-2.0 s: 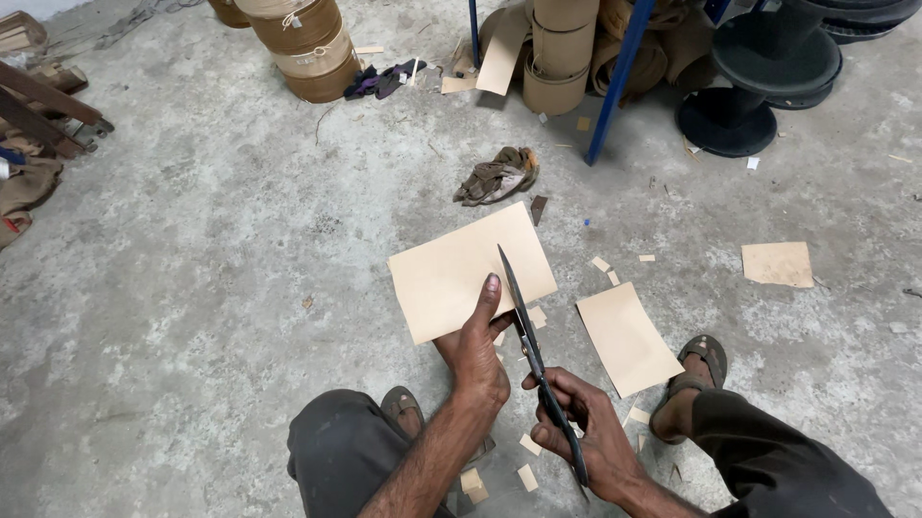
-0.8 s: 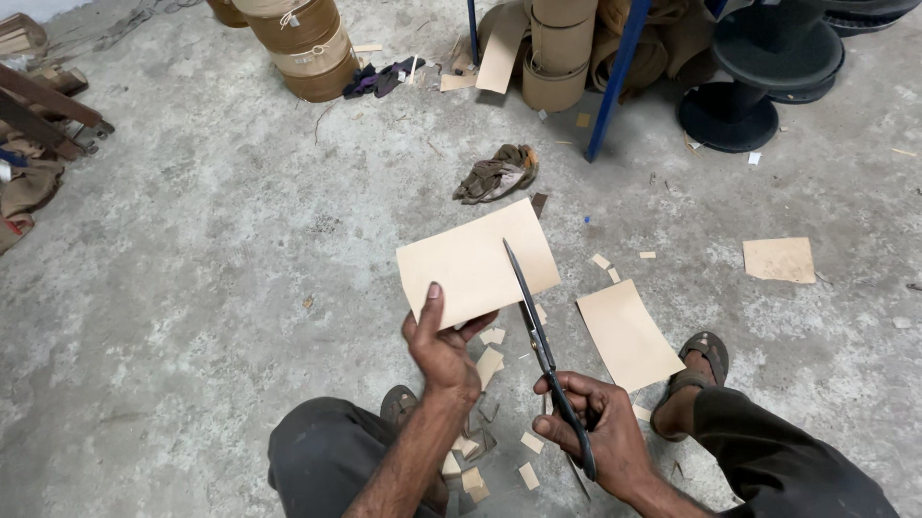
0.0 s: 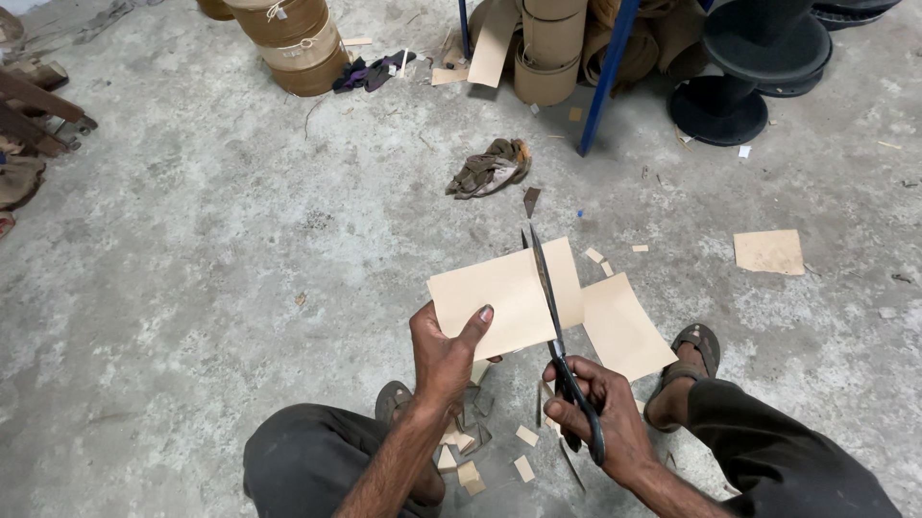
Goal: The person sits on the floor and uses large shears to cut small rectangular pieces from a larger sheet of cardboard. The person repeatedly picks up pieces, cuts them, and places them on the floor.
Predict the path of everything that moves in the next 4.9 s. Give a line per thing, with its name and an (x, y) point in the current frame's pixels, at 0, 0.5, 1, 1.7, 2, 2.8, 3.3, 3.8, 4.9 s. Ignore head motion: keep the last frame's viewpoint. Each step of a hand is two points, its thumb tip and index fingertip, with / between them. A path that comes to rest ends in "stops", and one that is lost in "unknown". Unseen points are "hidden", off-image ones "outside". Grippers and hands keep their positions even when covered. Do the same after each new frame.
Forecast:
large black-handled shears: (556, 342) (546, 351) (519, 364) (518, 367) (519, 367) (541, 351) (568, 329) (525, 370) (527, 373)
beige cardboard sheet: (497, 299) (445, 273) (461, 273) (460, 276) (458, 276) (500, 311) (490, 312) (412, 290) (460, 288)
left hand: (491, 309)/(489, 304) (447, 285)/(443, 278) (463, 286)/(457, 281) (462, 287)/(456, 281) (461, 287)/(455, 279) (505, 314)/(501, 308) (486, 311)/(498, 295) (417, 280)/(424, 252) (444, 277)/(437, 285)
right hand: (545, 400)/(547, 383) (544, 410)/(536, 390) (521, 432)/(515, 398) (515, 445)/(518, 409) (517, 448)/(521, 413) (525, 410)/(535, 394) (537, 400)/(545, 372) (521, 454)/(522, 409) (545, 446)/(524, 406)

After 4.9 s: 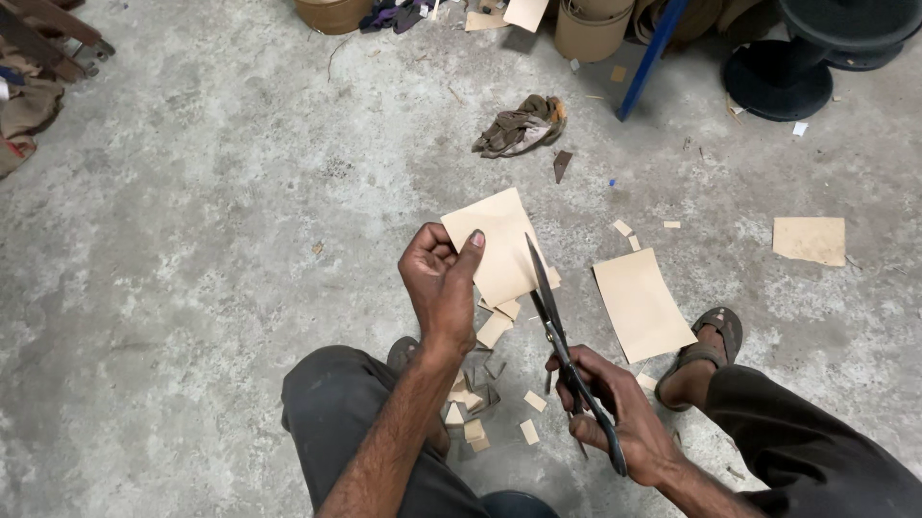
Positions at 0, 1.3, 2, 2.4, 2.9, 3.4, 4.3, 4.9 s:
large black-handled shears: (558, 342) (550, 335) (572, 330) (572, 326) (755, 267) (743, 281) (688, 275) (743, 291)
beige cardboard sheet: (494, 248) (497, 251) (538, 298) (539, 300) (465, 293) (482, 276) (536, 282) (596, 307)
left hand: (478, 234)/(470, 243) (482, 240)/(475, 247) (532, 277)/(525, 280) (533, 278)/(526, 280) (487, 294)/(472, 285) (495, 283)/(487, 278) (526, 258)/(544, 246) (610, 311)/(565, 250)
right hand: (574, 419)/(549, 374) (549, 420)/(549, 386) (582, 392)/(554, 370) (562, 390)/(570, 372) (690, 328)/(696, 307) (675, 353)/(691, 328) (633, 357)/(659, 313) (638, 349)/(686, 310)

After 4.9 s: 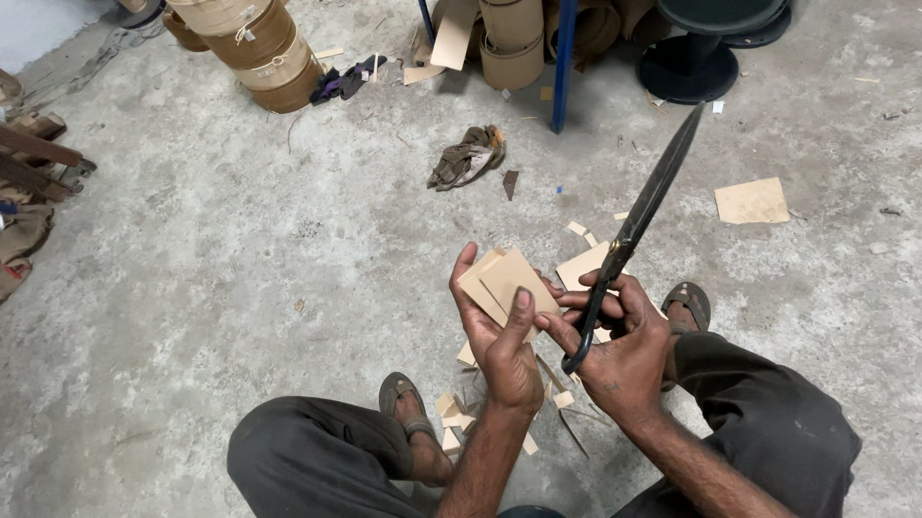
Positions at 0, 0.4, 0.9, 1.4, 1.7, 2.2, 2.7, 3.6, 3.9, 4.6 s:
large black-handled shears: (617, 256) (597, 261) (585, 260) (592, 259) (531, 300) (501, 309) (500, 313) (507, 309) (522, 295) (539, 278)
beige cardboard sheet: (504, 291) (497, 287) (508, 294) (511, 293) (422, 237) (426, 243) (428, 249) (450, 265) (448, 263) (500, 314)
left hand: (510, 290)/(475, 250) (510, 280)/(451, 241) (524, 286)/(511, 239) (523, 299)/(526, 296) (439, 244)/(439, 255) (443, 246)/(446, 255) (447, 251)/(450, 259) (468, 267)/(469, 270) (463, 263)/(466, 270) (500, 321)/(504, 304)
right hand: (546, 320)/(581, 280) (543, 327)/(564, 293) (539, 337)/(556, 305) (538, 334)/(556, 298) (515, 387)/(518, 335) (508, 383)/(496, 342) (507, 388)/(494, 350) (497, 377)/(496, 343) (502, 367)/(509, 329) (545, 355)/(531, 327)

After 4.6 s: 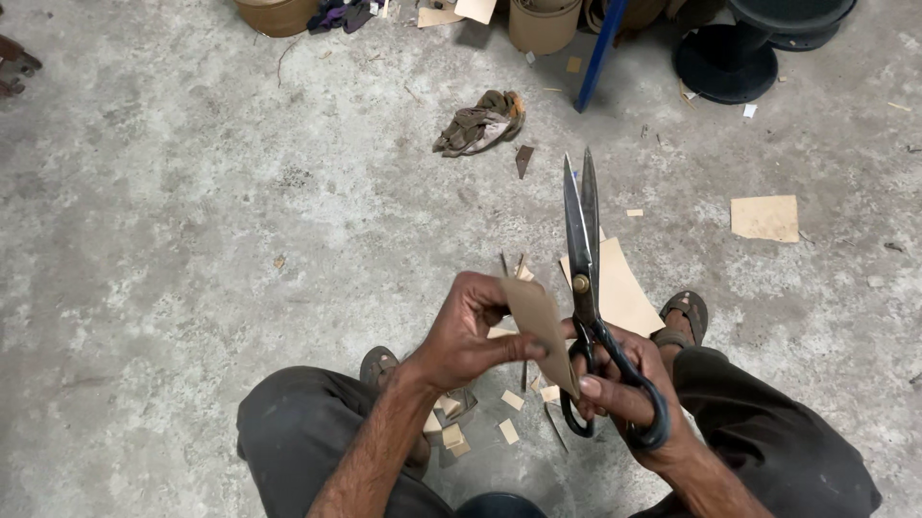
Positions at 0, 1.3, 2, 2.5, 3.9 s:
large black-handled shears: (583, 291) (530, 329) (533, 331) (590, 282) (663, 238)
beige cardboard sheet: (539, 331) (462, 253) (474, 263) (496, 266) (577, 319)
left hand: (544, 344)/(549, 325) (477, 265)/(475, 261) (492, 272)/(492, 268) (516, 280)/(522, 264) (559, 309)/(554, 320)
right hand: (587, 384)/(564, 341) (542, 421)/(519, 364) (526, 414)/(524, 366) (556, 356)/(569, 315) (605, 318)/(623, 276)

